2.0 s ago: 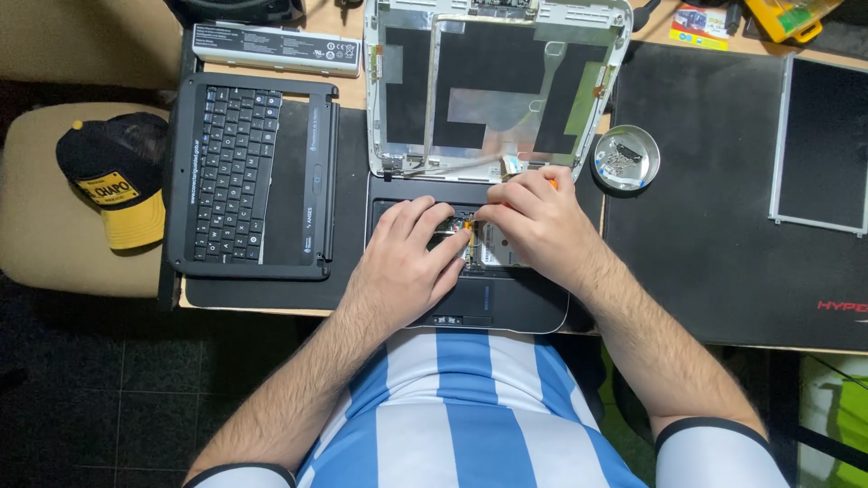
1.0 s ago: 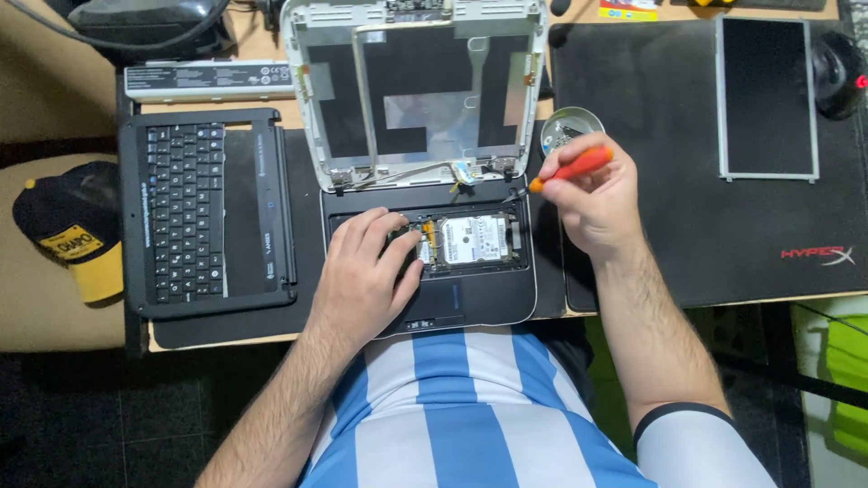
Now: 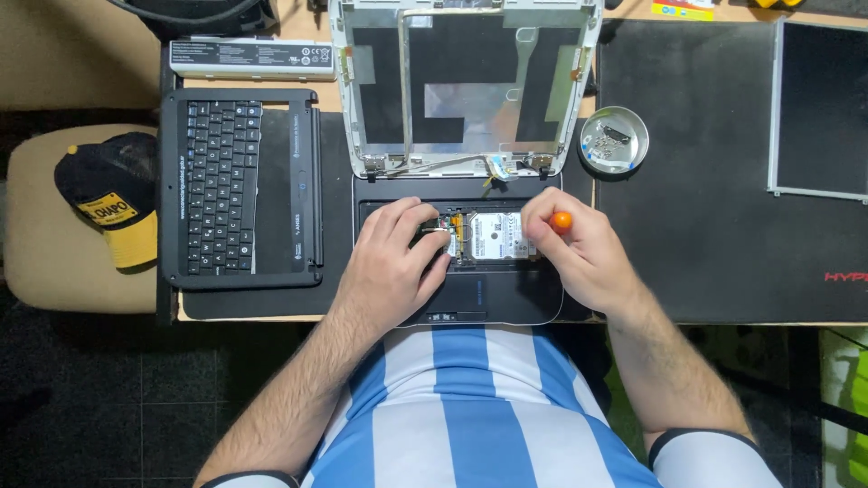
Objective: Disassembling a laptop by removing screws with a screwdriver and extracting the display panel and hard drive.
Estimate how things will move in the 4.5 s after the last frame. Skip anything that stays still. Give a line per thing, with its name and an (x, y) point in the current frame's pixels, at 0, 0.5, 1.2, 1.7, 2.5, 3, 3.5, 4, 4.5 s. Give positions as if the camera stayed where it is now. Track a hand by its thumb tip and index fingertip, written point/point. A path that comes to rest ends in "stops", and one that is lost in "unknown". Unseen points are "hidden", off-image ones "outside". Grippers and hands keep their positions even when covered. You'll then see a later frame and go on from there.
orange-handled screwdriver: (559, 222) (535, 213) (458, 244) (463, 242) (503, 231) (492, 240) (490, 247) (467, 260) (477, 243)
left hand: (444, 254)/(445, 236) (443, 251)/(445, 236) (443, 250)/(443, 237) (442, 250)/(444, 237) (450, 266)/(448, 263) (451, 265)/(449, 262) (450, 265)/(448, 262) (453, 270)/(442, 266) (449, 261)/(447, 260)
right hand: (529, 220)/(525, 240) (489, 232)/(507, 201) (471, 247)/(471, 230) (469, 252)/(467, 229) (478, 239)/(482, 231) (464, 250)/(471, 237) (464, 258)/(465, 244) (470, 273)/(442, 252) (482, 232)/(457, 222)

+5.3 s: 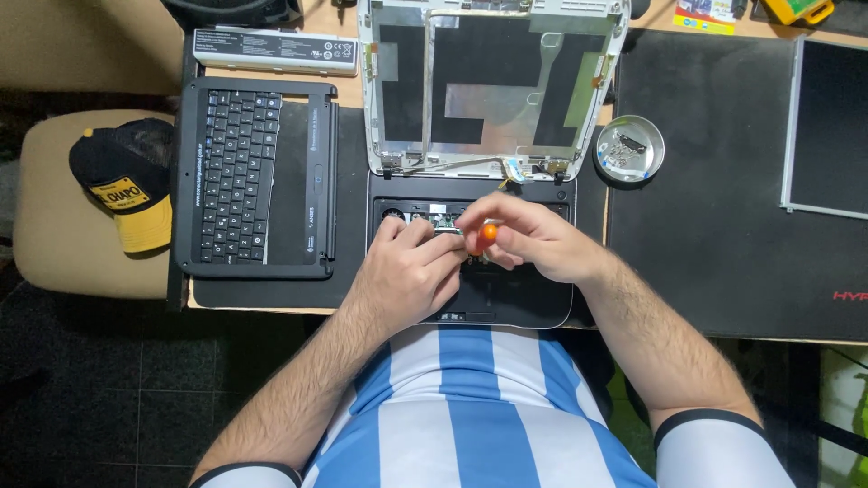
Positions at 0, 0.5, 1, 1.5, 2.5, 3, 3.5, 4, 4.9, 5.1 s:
orange-handled screwdriver: (487, 236) (486, 232) (485, 225) (492, 253) (497, 224) (699, 124) (725, 114) (705, 119) (687, 178) (685, 178)
small wireless card with white label: hidden hidden hidden hidden hidden (463, 243) (463, 245) (464, 243) (372, 221) (312, 200)
left hand: (463, 263)/(456, 260) (461, 262)/(455, 262) (461, 262)/(454, 261) (461, 262)/(455, 261) (457, 264)/(458, 260) (459, 261)/(464, 245) (469, 262)/(462, 233) (467, 261)/(461, 231) (381, 241)/(366, 209) (321, 216)/(305, 187)
right hand: (491, 230)/(460, 226) (473, 249)/(456, 233) (474, 238)/(452, 227) (495, 263)/(464, 240) (504, 224)/(469, 220) (658, 137)/(661, 128) (693, 117)/(701, 118) (677, 123)/(680, 125) (644, 146)/(649, 151) (643, 146)/(647, 152)

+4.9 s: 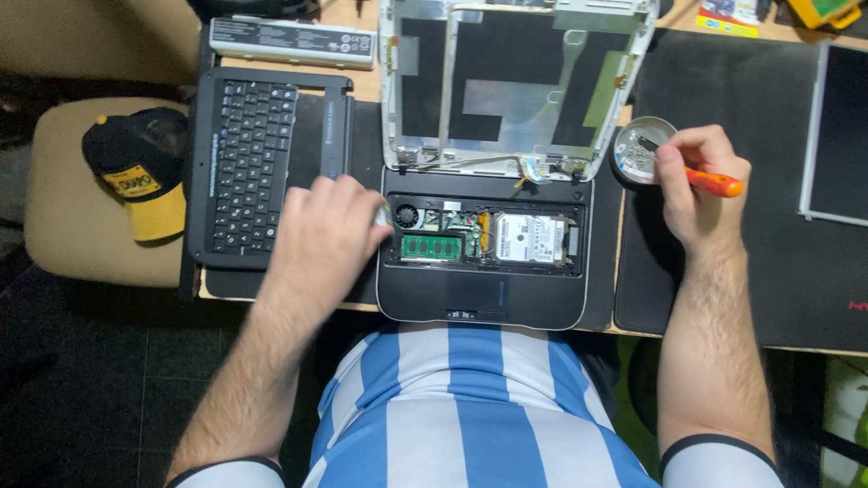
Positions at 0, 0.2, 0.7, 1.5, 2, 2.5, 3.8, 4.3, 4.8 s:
orange-handled screwdriver: (705, 180) (703, 180) (695, 182) (681, 192) (678, 195) (677, 195) (506, 193) (504, 192) (502, 208)
small wireless card with white label: (384, 214) (324, 192) (337, 185) stops
left hand: (391, 235)/(378, 202) (332, 208)/(318, 178) (339, 203)/(337, 170) (462, 225)/(462, 241) (469, 227)/(474, 238) (366, 233)/(365, 254) (488, 287)/(475, 246) (489, 290)/(477, 247) (457, 277)/(463, 272)
right hand: (663, 146)/(667, 152) (661, 146)/(665, 153) (653, 150)/(658, 154) (640, 158)/(645, 165) (633, 160)/(642, 164) (634, 160)/(642, 166) (497, 202)/(508, 162) (495, 199)/(501, 161) (489, 220)/(497, 181)

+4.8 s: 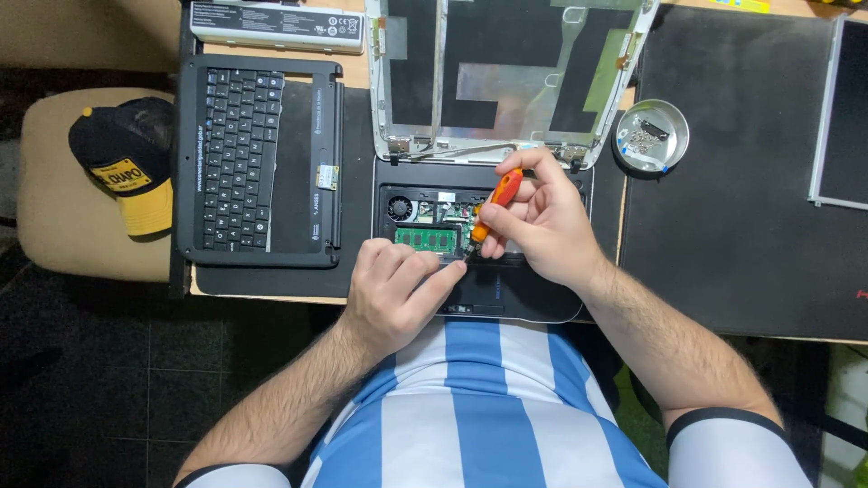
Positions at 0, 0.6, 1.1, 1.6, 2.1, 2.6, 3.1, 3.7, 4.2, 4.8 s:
orange-handled screwdriver: (499, 201) (473, 215) (629, 174) (638, 202) (649, 206) (575, 226) (579, 235) (582, 218) (588, 216) (591, 221)
hard drive with white label: (514, 240) (514, 240) (514, 240) (514, 240) (514, 240) (514, 240) (514, 240) (530, 228) stops
left hand: (453, 273)/(460, 268) (410, 277)/(406, 282) (310, 233)/(307, 238) (452, 243)/(448, 236) (465, 243)/(464, 241) (459, 249)/(452, 248) (469, 261)/(462, 223) (470, 258)/(461, 219) (471, 256)/(459, 223) (490, 257)/(483, 245)
right hand: (486, 214)/(494, 173) (464, 222)/(476, 183) (628, 162)/(657, 123) (620, 207)/(639, 166) (649, 197)/(635, 180) (564, 238)/(574, 235) (567, 220)/(575, 236) (549, 230)/(556, 180) (554, 230)/(553, 194) (547, 239)/(549, 191)

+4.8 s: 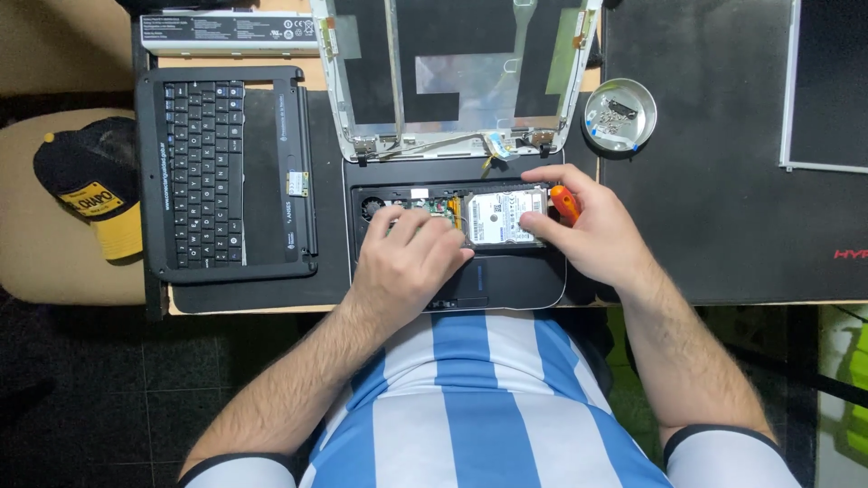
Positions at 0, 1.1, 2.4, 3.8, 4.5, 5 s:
orange-handled screwdriver: (566, 206) (585, 155) (477, 179) (459, 181) (455, 175) (462, 168)
hard drive with white label: (507, 217) (491, 209) hidden hidden hidden hidden
left hand: (469, 251)/(460, 239) (539, 233)/(540, 217) (559, 239)/(543, 235) (558, 246)/(543, 229) (549, 238)/(546, 214) (553, 242)/(546, 217)
right hand: (524, 228)/(522, 180) (566, 164)/(567, 154) (465, 188)/(460, 168) (457, 188)/(437, 183) (454, 182)/(431, 167) (460, 169)/(443, 157)

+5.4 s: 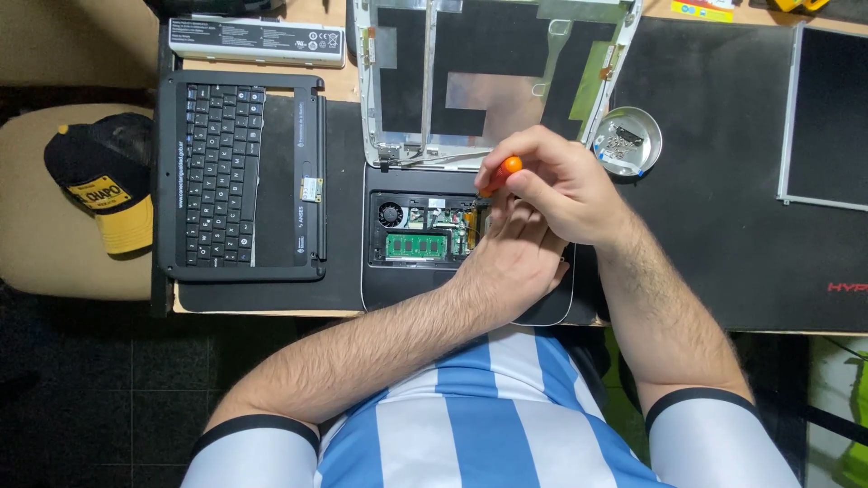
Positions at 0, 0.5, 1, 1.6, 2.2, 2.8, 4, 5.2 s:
orange-handled screwdriver: (502, 174) (710, 107) (713, 100) (620, 200) (615, 239) (571, 229) (549, 238) (543, 238)
hard drive with white label: hidden hidden (552, 238) (548, 248) (502, 263) (471, 296) (258, 212) (269, 191)
left hand: (565, 258)/(560, 226) (552, 280)/(561, 219) (569, 268)/(566, 222) (564, 264)/(570, 235) (475, 292)/(459, 240) (471, 351)/(454, 257) (284, 228)/(218, 181) (297, 203)/(297, 174)
right hand: (507, 171)/(485, 160) (649, 132)/(678, 105) (678, 102)/(682, 108) (545, 255)/(592, 223) (544, 260)/(574, 253) (518, 260)/(546, 255) (504, 262)/(523, 261) (503, 262)/(523, 264)

